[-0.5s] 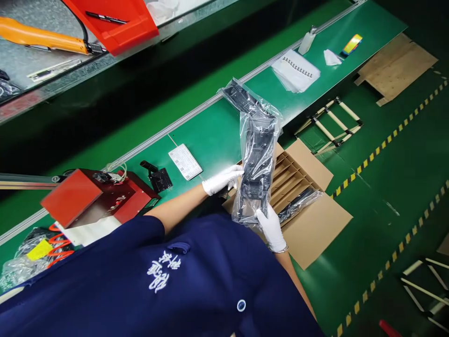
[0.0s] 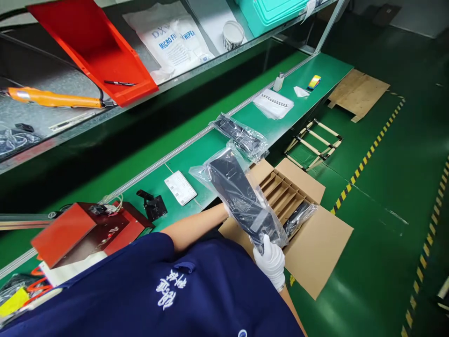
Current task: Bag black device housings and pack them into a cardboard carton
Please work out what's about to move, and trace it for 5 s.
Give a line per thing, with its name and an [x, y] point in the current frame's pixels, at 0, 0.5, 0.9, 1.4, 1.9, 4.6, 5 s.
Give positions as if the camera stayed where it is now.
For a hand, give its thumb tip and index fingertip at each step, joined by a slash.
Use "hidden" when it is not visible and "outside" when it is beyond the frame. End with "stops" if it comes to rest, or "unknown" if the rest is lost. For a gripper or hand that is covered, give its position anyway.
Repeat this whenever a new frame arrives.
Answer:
bagged black device housing: [240, 197] [277, 203] [288, 217] [286, 216] [283, 214] [289, 212] [289, 212]
bagged black device housing: [240, 136] [240, 136] [240, 136] [240, 136] [238, 137] [246, 181] [285, 208]
right hand: [259, 244]/[264, 235] [270, 239]/[281, 232] [277, 230]/[283, 229] unknown

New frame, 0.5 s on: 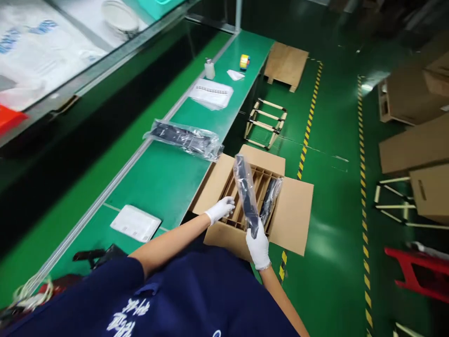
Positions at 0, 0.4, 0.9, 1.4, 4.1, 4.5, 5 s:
bagged black device housing: [246, 194] [263, 200] [260, 199] [257, 199] [260, 196] stops
bagged black device housing: [184, 139] [184, 139] [184, 139] [184, 140] [203, 187] [255, 193] [254, 197]
left hand: [236, 203]/[236, 201] [214, 213]/[213, 210] [190, 151]/[190, 153] [188, 142]/[188, 144] unknown
right hand: [250, 229]/[258, 218] [257, 215]/[262, 211] unknown

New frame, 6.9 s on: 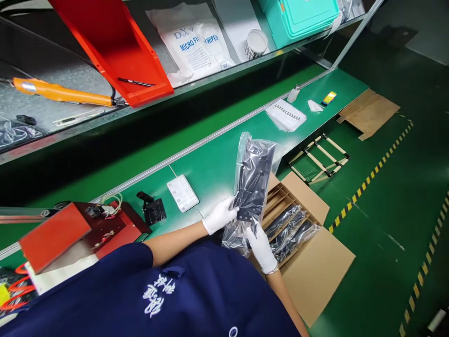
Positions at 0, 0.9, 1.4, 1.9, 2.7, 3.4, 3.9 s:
bagged black device housing: [250, 190] [259, 208] [241, 208] [260, 202] [268, 213] [273, 220] [273, 219]
left hand: [237, 209]/[240, 205] [244, 222]/[243, 221] unknown
right hand: [248, 228]/[247, 217] [260, 252]/[260, 237] [254, 257]/[262, 251] [253, 241]/[264, 232] unknown

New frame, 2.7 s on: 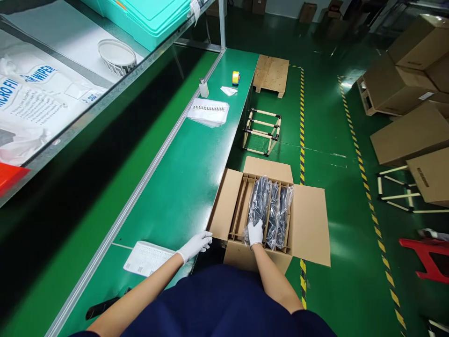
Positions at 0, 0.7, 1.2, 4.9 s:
bagged black device housing: [248, 210] [257, 209] [257, 209] hidden
left hand: [214, 239]/[212, 236] [222, 246]/[220, 242] [222, 252]/[218, 247] unknown

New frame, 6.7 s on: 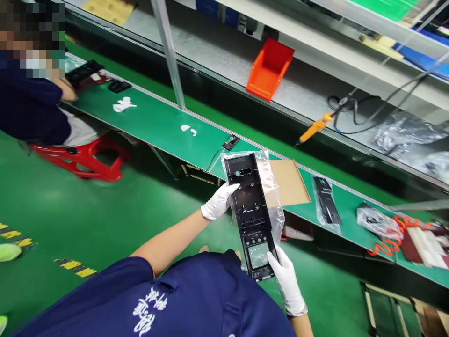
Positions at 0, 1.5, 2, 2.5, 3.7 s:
bagged black device housing: [252, 215] outside outside outside outside
left hand: [241, 184]/[243, 180] [427, 222]/[413, 214] [438, 218]/[420, 210] [438, 221]/[424, 213] outside/[437, 210]

